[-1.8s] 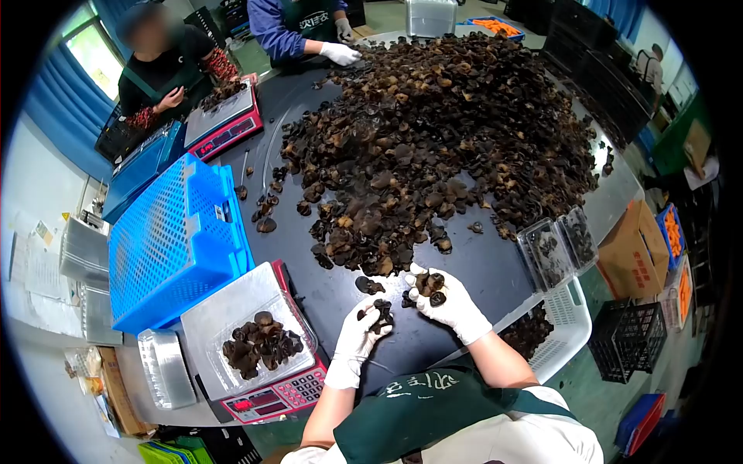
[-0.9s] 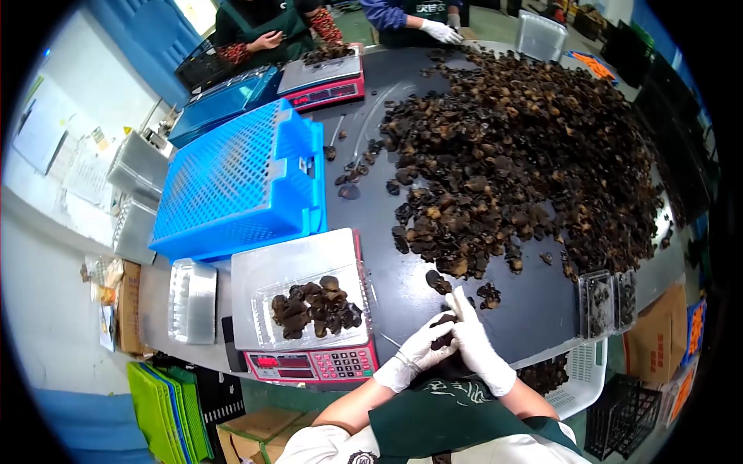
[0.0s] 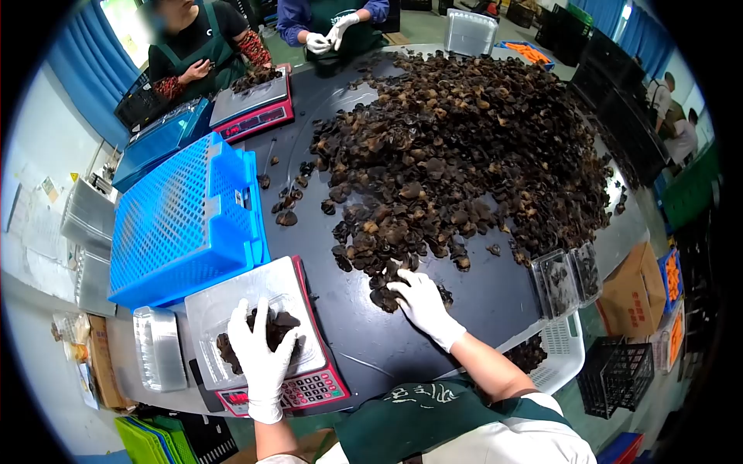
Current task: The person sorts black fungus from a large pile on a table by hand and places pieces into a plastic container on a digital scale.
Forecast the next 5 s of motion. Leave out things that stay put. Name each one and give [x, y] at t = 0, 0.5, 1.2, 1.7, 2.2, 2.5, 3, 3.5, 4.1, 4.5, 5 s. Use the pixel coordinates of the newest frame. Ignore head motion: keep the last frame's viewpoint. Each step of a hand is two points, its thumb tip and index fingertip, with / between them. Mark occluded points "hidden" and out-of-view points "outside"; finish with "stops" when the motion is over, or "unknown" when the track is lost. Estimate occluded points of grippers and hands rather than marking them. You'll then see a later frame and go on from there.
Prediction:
bunch of black fungus pieces: [392, 284] [455, 290] [446, 294] [421, 301] [398, 313] stops
handful of black fungus: hidden hidden [405, 283] [391, 318] [400, 324] [392, 337] [406, 351] [402, 366] [402, 361] [261, 351] [258, 336]
left hand: [283, 335]/[263, 306] [392, 302]/[390, 283] [404, 287]/[408, 275] [386, 326]/[393, 296] [393, 329]/[393, 321] [390, 343]/[384, 340] [402, 339]/[409, 329] [400, 355]/[397, 357] [398, 343]/[411, 333] [270, 344]/[258, 329] [310, 345]/[304, 335]
right hand: [400, 300]/[391, 285] [471, 277]/[458, 272] [467, 281]/[451, 277] [433, 299]/[427, 293] [419, 327]/[412, 312] [444, 311]/[432, 296] [431, 325]/[411, 312] [416, 318]/[415, 301] [411, 353]/[396, 343] [430, 331]/[420, 317] [447, 309]/[446, 297]

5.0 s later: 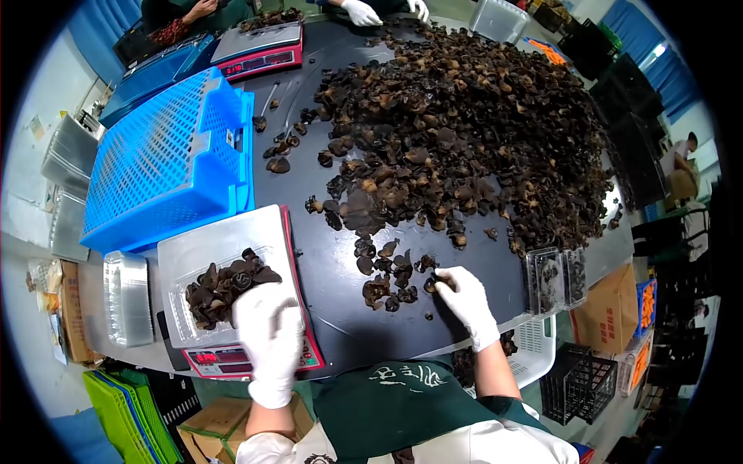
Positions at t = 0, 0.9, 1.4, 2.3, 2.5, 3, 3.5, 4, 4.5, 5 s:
handful of black fungus: hidden [357, 291] [366, 316] hidden hidden [358, 290] [384, 307] [373, 322] [206, 289] [187, 296]
left hand: [295, 309]/[289, 296] [368, 289]/[358, 285] [350, 298]/[381, 298] [376, 263]/[370, 239] [370, 267]/[371, 244] [360, 293]/[359, 277] [379, 307]/[391, 286] [369, 300]/[388, 304] [210, 296]/[193, 275] [289, 345]/[286, 326]
right hand: [439, 286]/[439, 273] [414, 297]/[414, 285] [392, 311]/[383, 299] [392, 303]/[409, 300] [421, 286]/[426, 292] [422, 275]/[419, 274] [424, 277]/[407, 272] [432, 271]/[411, 268] [389, 286]/[384, 276] [326, 308]/[321, 297]

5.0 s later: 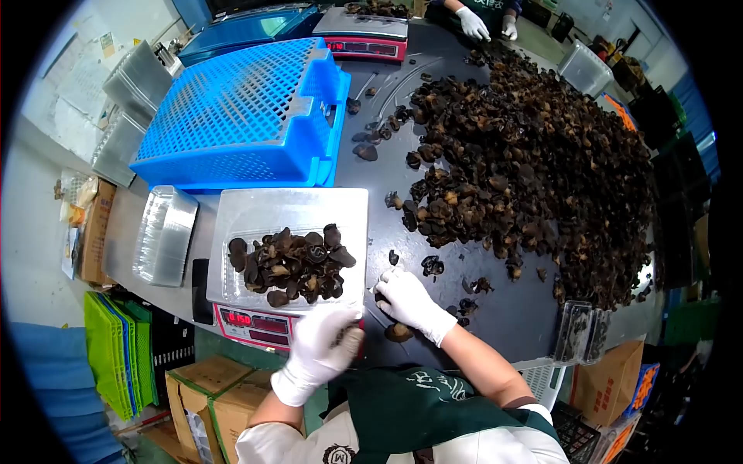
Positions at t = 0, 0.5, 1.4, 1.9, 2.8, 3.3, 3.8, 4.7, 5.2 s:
black fungus scraps: [461, 311] [446, 318] [508, 388] hidden hidden hidden hidden hidden hidden
heap of black fungus: hidden hidden [478, 205] [478, 205] [478, 205] [480, 183] [475, 213] [490, 236] [459, 247]
left hand: [355, 330]/[359, 310] [416, 338]/[420, 305] [476, 314]/[478, 290] [428, 333]/[431, 320] [419, 216]/[393, 195] [436, 122]/[431, 116] [451, 167]/[445, 156] [460, 292]/[463, 261] [425, 337]/[432, 322]
right hand: [380, 302]/[379, 290] [407, 274]/[410, 267] [526, 358]/[528, 357] [481, 352]/[484, 347] [538, 267]/[550, 259] [538, 173]/[546, 164] [492, 175]/[490, 163] [464, 294]/[474, 265] [461, 324]/[463, 304]

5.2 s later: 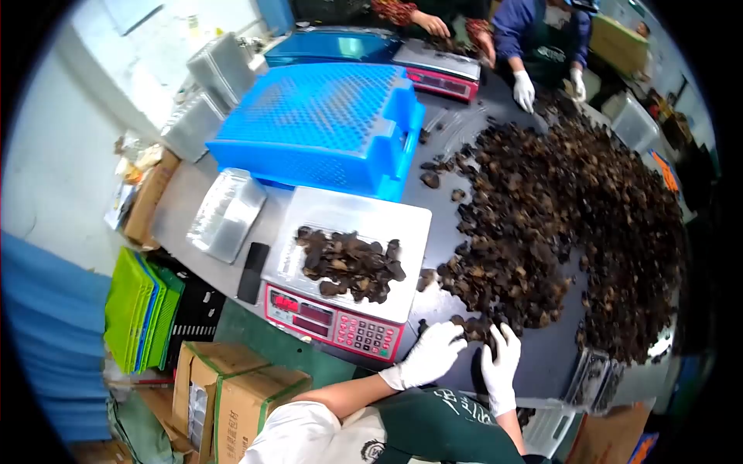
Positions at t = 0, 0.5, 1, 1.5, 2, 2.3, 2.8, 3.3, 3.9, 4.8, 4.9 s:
clear plastic container: [346, 264] [346, 264] [346, 264] [346, 264] [346, 264] [346, 264] [345, 267] [349, 204] [326, 107] [308, 77] [308, 77]
few black fungus pieces: hidden [460, 331] [444, 343] [419, 329] hidden hidden hidden hidden hidden hidden hidden
left hand: [454, 353]/[463, 341] [432, 353]/[446, 334] [439, 345]/[450, 333] [419, 338]/[432, 323] [316, 274]/[304, 244] [257, 265]/[255, 244] [277, 263]/[275, 254] [287, 211]/[290, 205] [287, 136]/[281, 129] [229, 209]/[230, 211] [227, 206]/[229, 209]
right hand: [488, 348]/[494, 329] [478, 331]/[477, 322] [478, 313]/[476, 302] [470, 299]/[461, 278] [356, 312]/[347, 274] [420, 282]/[414, 259] [415, 311]/[415, 290] [414, 227]/[416, 206] [416, 218]/[412, 204] [476, 316]/[472, 306] [476, 322]/[471, 315]

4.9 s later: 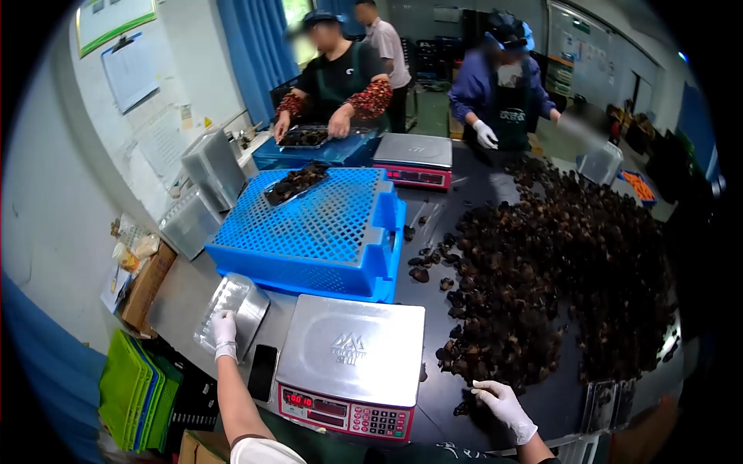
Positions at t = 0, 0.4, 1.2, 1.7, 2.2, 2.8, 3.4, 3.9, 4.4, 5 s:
clear plastic container: [231, 313] [333, 344] [343, 356] stops
left hand: [231, 310]/[233, 312] [316, 365]/[314, 363] [472, 390]/[481, 366] [456, 417]/[462, 402] [458, 416]/[455, 386] [459, 415]/[462, 393] [467, 407]/[472, 383] [462, 422]/[469, 400] [458, 405]/[452, 374] [458, 385]/[445, 355]
right hand: [478, 393]/[473, 387] [482, 410]/[478, 401] [498, 394]/[507, 373] [469, 395]/[474, 377] [533, 422]/[525, 424] [508, 354]/[509, 348] [489, 367]/[491, 356] [477, 367]/[478, 357] [498, 372]/[493, 369] [544, 443]/[542, 441]

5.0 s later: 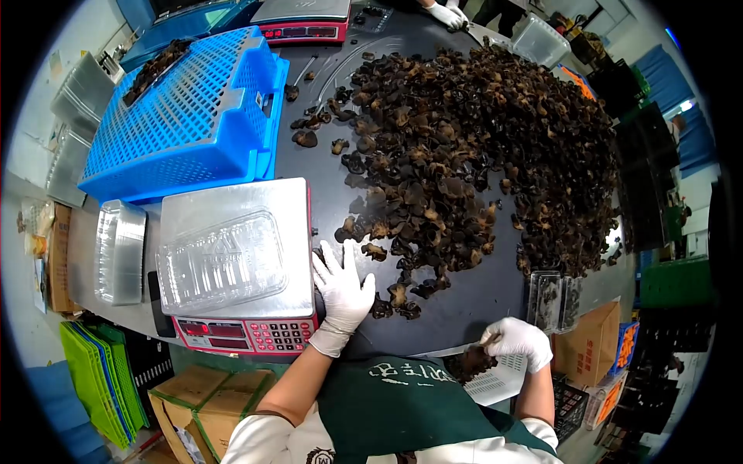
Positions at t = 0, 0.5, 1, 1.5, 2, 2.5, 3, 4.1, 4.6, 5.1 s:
brown fungus piece: [374, 252] [374, 252] [403, 267] hidden hidden hidden hidden hidden hidden hidden
handful of black fungus: hidden hidden hidden hidden hidden [375, 294] [375, 294] [375, 311] [362, 317] [370, 281]
left hand: [370, 277]/[346, 240] [395, 322]/[400, 297] [361, 297]/[339, 266] [397, 290]/[394, 262] [396, 284]/[398, 274] [367, 316]/[361, 286] [366, 315]/[360, 286] [378, 299]/[385, 297] [363, 297]/[379, 304] [375, 286]/[377, 269]
right hand: [489, 350]/[485, 346] [407, 262]/[399, 253] [407, 275]/[409, 261] [465, 307]/[467, 296] [402, 306]/[407, 276] [431, 291]/[429, 286] [418, 251]/[415, 236] [438, 301]/[421, 289] [451, 344]/[448, 358] [420, 277]/[416, 262]

